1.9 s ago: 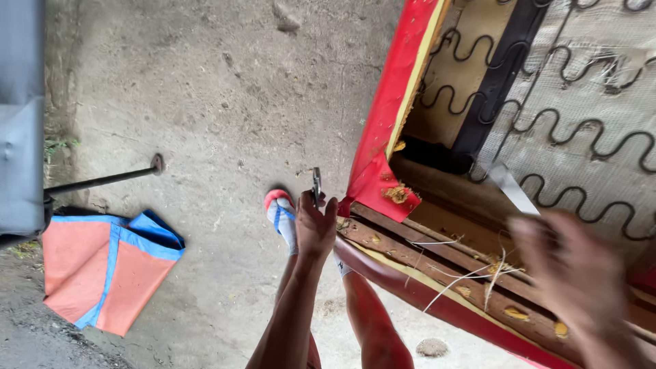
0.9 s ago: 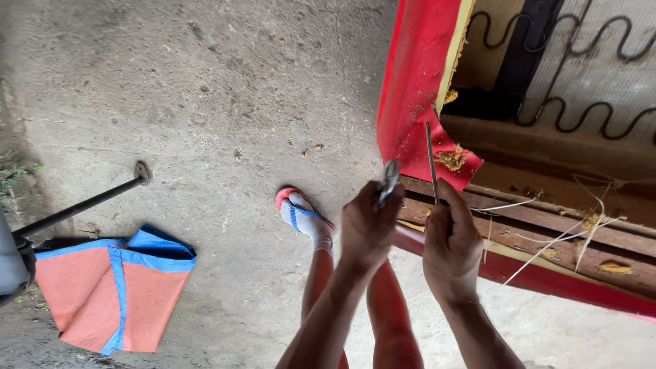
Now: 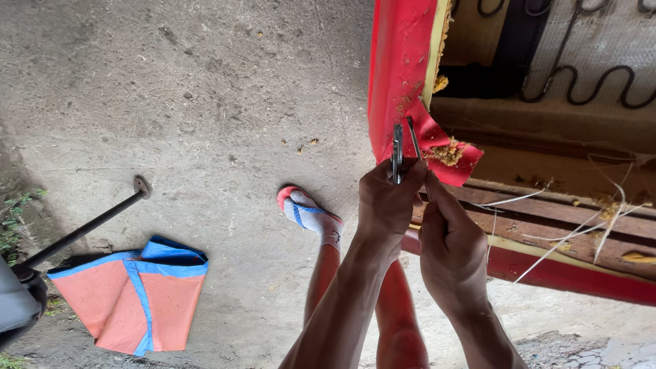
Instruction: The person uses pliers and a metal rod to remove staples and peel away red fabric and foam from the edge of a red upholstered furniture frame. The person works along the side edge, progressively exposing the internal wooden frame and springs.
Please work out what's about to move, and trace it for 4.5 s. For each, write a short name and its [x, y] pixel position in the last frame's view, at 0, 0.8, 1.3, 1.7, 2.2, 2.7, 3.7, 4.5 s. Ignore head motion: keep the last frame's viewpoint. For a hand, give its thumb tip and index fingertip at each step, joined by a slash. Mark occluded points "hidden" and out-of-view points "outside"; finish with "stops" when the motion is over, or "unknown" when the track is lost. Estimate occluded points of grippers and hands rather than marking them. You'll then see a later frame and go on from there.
red-handled pliers: [397, 159] [355, 156] [360, 195] [341, 197] [343, 196] [360, 141] [344, 122] [350, 127]
thin metal rod tool: [417, 149] [419, 148] [429, 125] [436, 116] [437, 118] [435, 101] [482, 173] [485, 162]
red upholstery fabric flap: [441, 152] [441, 152] [434, 135] [434, 140] [425, 138] [430, 146] stops
left hand: [425, 164]/[427, 172] [375, 156]/[368, 177] [378, 196]/[374, 214] [357, 198]/[356, 212] [352, 216]/[356, 192] [358, 165]/[351, 148] [343, 129]/[337, 104] [350, 139]/[348, 128]
right hand: [434, 207]/[428, 174] [430, 173]/[413, 171] [444, 153]/[444, 146] [450, 142]/[437, 152] [457, 140]/[462, 149] [465, 116]/[465, 111] [514, 207]/[519, 196] [522, 200]/[520, 189]

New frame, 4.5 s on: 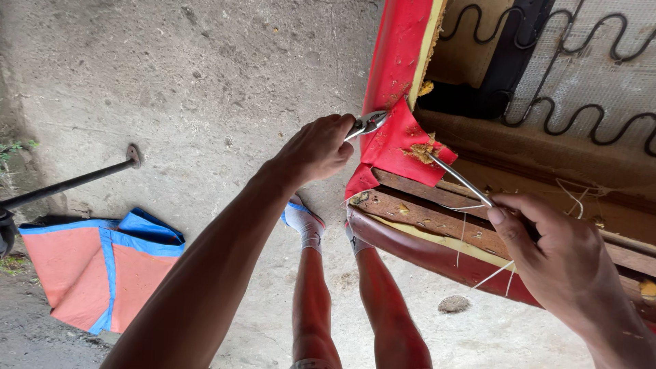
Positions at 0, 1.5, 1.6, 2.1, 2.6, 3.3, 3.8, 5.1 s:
red-handled pliers: [346, 133] [376, 196] [372, 181] [359, 157] [351, 157] [354, 159] [336, 151] [367, 160]
thin metal rod tool: [468, 184] [401, 211] [405, 216] [402, 238] [396, 243] [395, 242] [406, 246] [417, 180]
red upholstery fabric flap: [408, 149] [408, 149] [408, 149] [408, 149] [408, 149] [408, 149] [406, 157] [405, 193]
left hand: [345, 144]/[345, 134] [383, 205]/[399, 205] [376, 187]/[389, 187] [364, 164]/[375, 159] [346, 166]/[363, 160] [350, 160]/[369, 164] [342, 155]/[332, 152] [387, 174]/[376, 174]
right hand: [497, 225]/[498, 216] [402, 242]/[407, 217] [406, 251]/[410, 224] [409, 274]/[405, 250] [402, 279]/[404, 252] [403, 278]/[404, 257] [413, 283]/[413, 260] [424, 210]/[420, 206]

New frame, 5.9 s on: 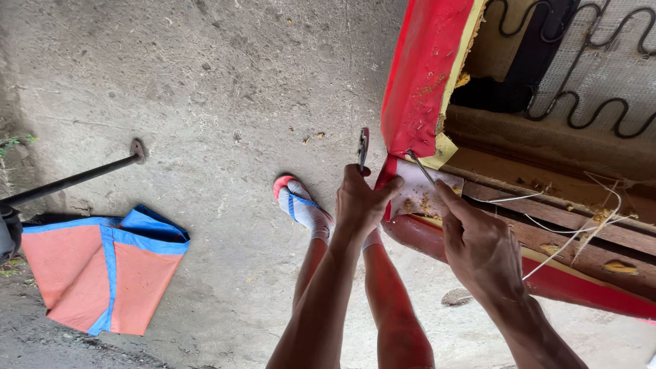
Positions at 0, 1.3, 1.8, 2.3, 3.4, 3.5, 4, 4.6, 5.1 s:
thin metal rod tool: [426, 173] [440, 153] [443, 149] [440, 158] [433, 152] [441, 159] [445, 166] [443, 166] [440, 161]
left hand: [402, 180]/[365, 171] [402, 175]/[376, 177] [400, 169]/[373, 173] [401, 173]/[374, 174] [402, 182]/[375, 182] stops
right hand: [446, 209]/[439, 188] [478, 163]/[480, 168] [474, 163]/[475, 163] [467, 173]/[469, 172] [466, 160]/[470, 157] [472, 169]/[476, 172] [471, 187]/[478, 196] [471, 184]/[480, 196] [468, 174]/[481, 182]

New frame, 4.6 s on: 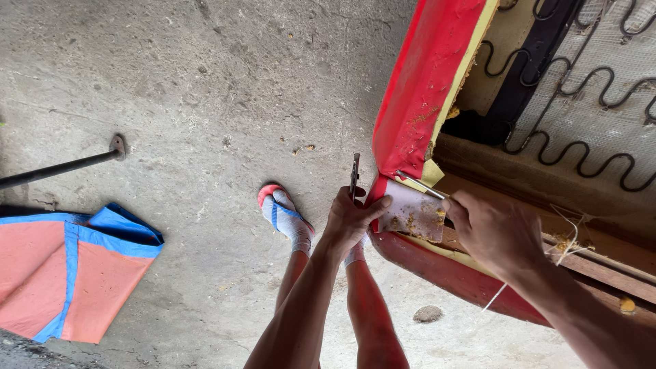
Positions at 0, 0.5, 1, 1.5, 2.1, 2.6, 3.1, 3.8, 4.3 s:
red-handled pliers: [355, 179] [351, 178] [342, 172] [343, 191] [344, 183] [336, 187] [369, 192] [356, 185] [352, 184]
thin metal rod tool: [424, 187] [422, 182] [412, 165] [447, 196] [472, 220] [468, 207] [434, 222] [426, 208] [424, 201]
left hand: [390, 201]/[363, 200] [387, 199]/[361, 197] [378, 196]/[346, 188] [343, 201]/[337, 184] [337, 192]/[339, 174] [323, 196]/[328, 181] [354, 215]/[357, 197] [341, 204]/[346, 187] [336, 205]/[341, 188]
right hand: [449, 206]/[456, 218] [448, 196]/[458, 205] [440, 174]/[441, 168] [474, 231]/[476, 217] [489, 254]/[491, 231] [502, 221]/[493, 214] [452, 248]/[452, 234] [463, 242]/[452, 236] [448, 220]/[441, 213]

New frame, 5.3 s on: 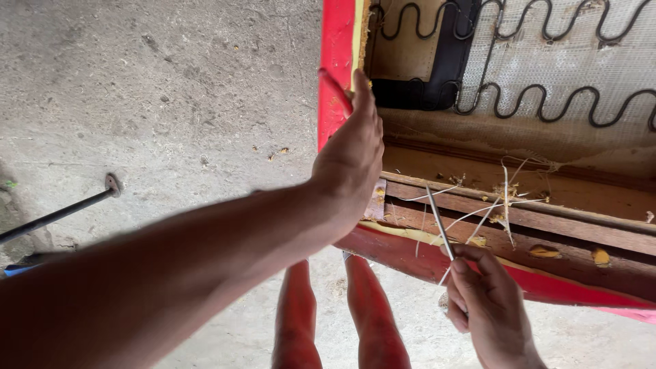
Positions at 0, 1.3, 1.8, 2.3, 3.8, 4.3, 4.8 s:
red-handled pliers: [350, 109] [291, 177] [340, 122] [349, 124] [276, 202] [307, 199] [322, 195]
thin metal rod tool: [441, 228] [425, 267] [420, 266] [420, 271] [414, 251] [369, 182] [379, 190]
left hand: [340, 176]/[367, 116] [290, 191]/[286, 172] [325, 161]/[338, 131] [327, 149]/[332, 128] [275, 198]/[291, 204] [320, 202]/[310, 221] [327, 180]/[336, 202]
right hand: [462, 269]/[446, 263] [442, 301]/[429, 291] [436, 299]/[424, 294] [435, 305]/[424, 297] [431, 285]/[422, 273] [394, 212]/[381, 186] [400, 219]/[393, 195]

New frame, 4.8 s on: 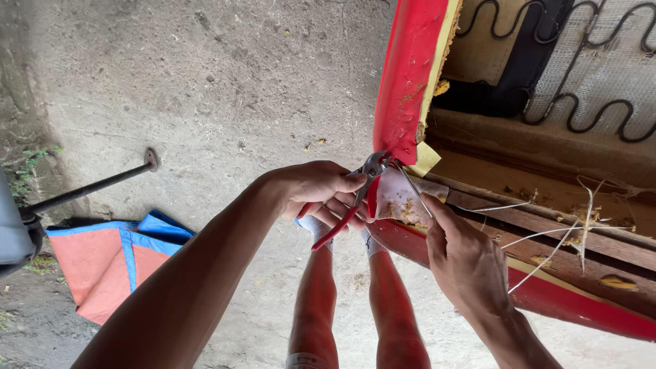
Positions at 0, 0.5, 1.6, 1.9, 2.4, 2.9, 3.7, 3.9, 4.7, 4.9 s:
red-handled pliers: [357, 191] [357, 201] [348, 185] [348, 172] [378, 144] [379, 152] [368, 145] [371, 134] [369, 106] [372, 105]
thin metal rod tool: [415, 191] [407, 192] [417, 207] [418, 178] [432, 181] [429, 191] [431, 166] [430, 156] [439, 124] [435, 127]
red upholstery fabric flap: [408, 198] [408, 198] [408, 198] [408, 198] [412, 201] [415, 199] [417, 198] [417, 195] [421, 177] [419, 179]
left hand: [364, 176]/[370, 198] [367, 182]/[372, 212] [357, 186]/[350, 186] [374, 182]/[357, 189] [426, 170]/[386, 160] [425, 180]/[383, 171] [413, 166]/[379, 158] [412, 154]/[380, 145] [410, 127]/[378, 118] [410, 129]/[381, 119]
right hand: [435, 223]/[429, 197] [430, 236]/[422, 208] [437, 237]/[430, 215] [450, 209]/[437, 191] [465, 214]/[451, 196] [457, 229]/[442, 204] [472, 189]/[456, 175] [462, 169]/[449, 158] [467, 133]/[460, 123] [463, 140]/[461, 132]

